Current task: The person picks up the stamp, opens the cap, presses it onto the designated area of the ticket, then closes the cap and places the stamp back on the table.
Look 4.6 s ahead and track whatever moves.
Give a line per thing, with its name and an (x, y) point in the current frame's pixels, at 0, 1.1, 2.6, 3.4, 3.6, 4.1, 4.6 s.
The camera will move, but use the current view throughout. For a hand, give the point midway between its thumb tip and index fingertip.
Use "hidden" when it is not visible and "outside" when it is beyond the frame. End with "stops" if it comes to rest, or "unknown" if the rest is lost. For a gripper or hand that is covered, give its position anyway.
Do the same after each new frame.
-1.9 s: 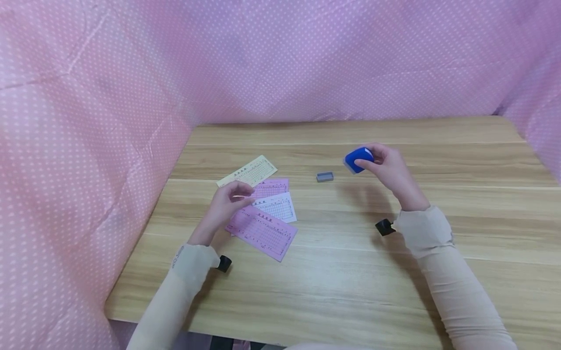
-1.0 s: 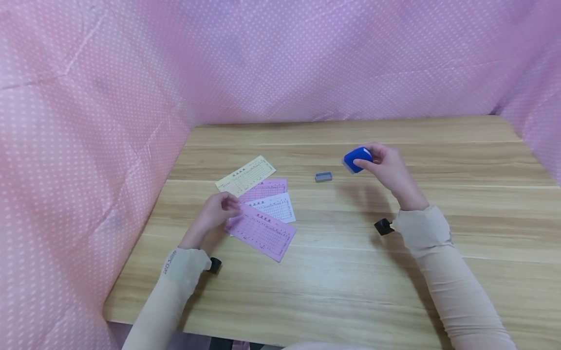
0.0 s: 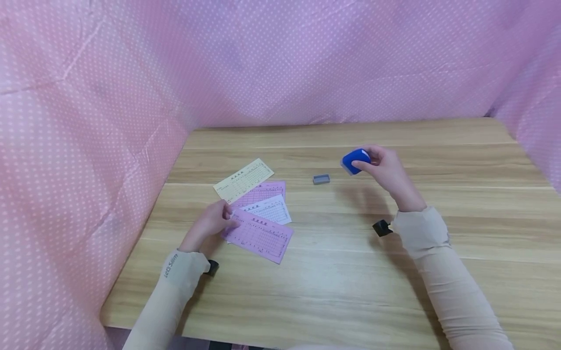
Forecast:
pink paper ticket: (259, 234) (258, 239) (254, 238) (256, 222) (256, 217) (259, 208) (273, 205)
left hand: (230, 221) (229, 224) (230, 225) (228, 215) (227, 212) (231, 206) (243, 203)

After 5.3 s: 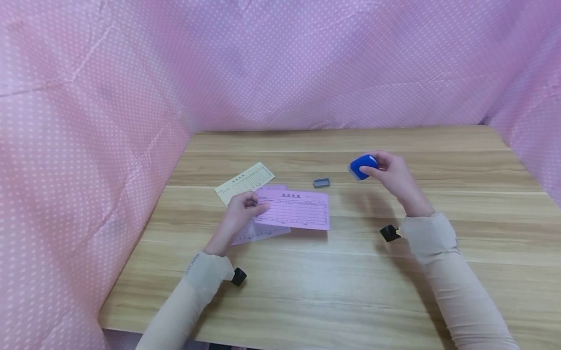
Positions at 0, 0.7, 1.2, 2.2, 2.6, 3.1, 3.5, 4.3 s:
blue stamp: (363, 166) (369, 168) (371, 170) (372, 171) (371, 172) (371, 172) (371, 174) (367, 187)
pink paper ticket: (292, 209) (310, 218) (318, 223) (321, 232) stops
left hand: (263, 208) (282, 215) (291, 219) (296, 227) (293, 228) (296, 226) (307, 227) (313, 235)
right hand: (363, 160) (369, 162) (371, 164) (372, 165) (371, 165) (371, 166) (371, 169) (366, 182)

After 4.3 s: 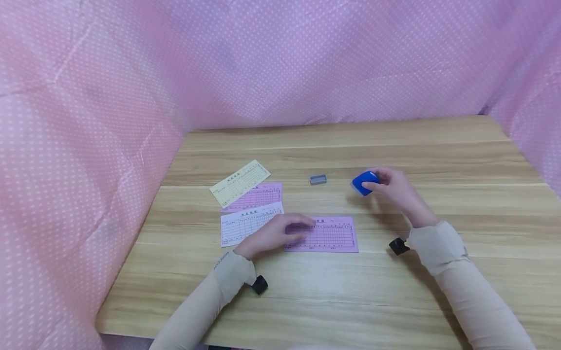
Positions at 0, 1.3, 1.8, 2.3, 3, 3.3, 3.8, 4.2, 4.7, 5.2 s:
blue stamp: (365, 183) (361, 203) (357, 214) (354, 219) (354, 217) (354, 217) (353, 219) (351, 221) (347, 229) (346, 230)
right hand: (363, 178) (359, 198) (353, 210) (350, 214) (354, 214) (352, 216) (349, 219) (347, 224) (344, 230) (344, 232)

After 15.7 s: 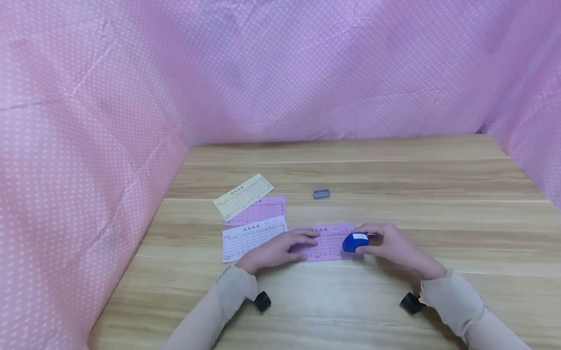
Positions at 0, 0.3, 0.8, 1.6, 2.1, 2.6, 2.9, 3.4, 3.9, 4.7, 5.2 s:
pink paper ticket: (322, 242) (322, 242) (322, 242) (322, 242) (322, 242) (324, 242) (322, 241) (322, 241) (323, 237) (324, 232) (325, 225)
left hand: (311, 253) (311, 253) (310, 248) (303, 238) (299, 235) (298, 236) (298, 237) (299, 237) (298, 234) (294, 238) (294, 231)

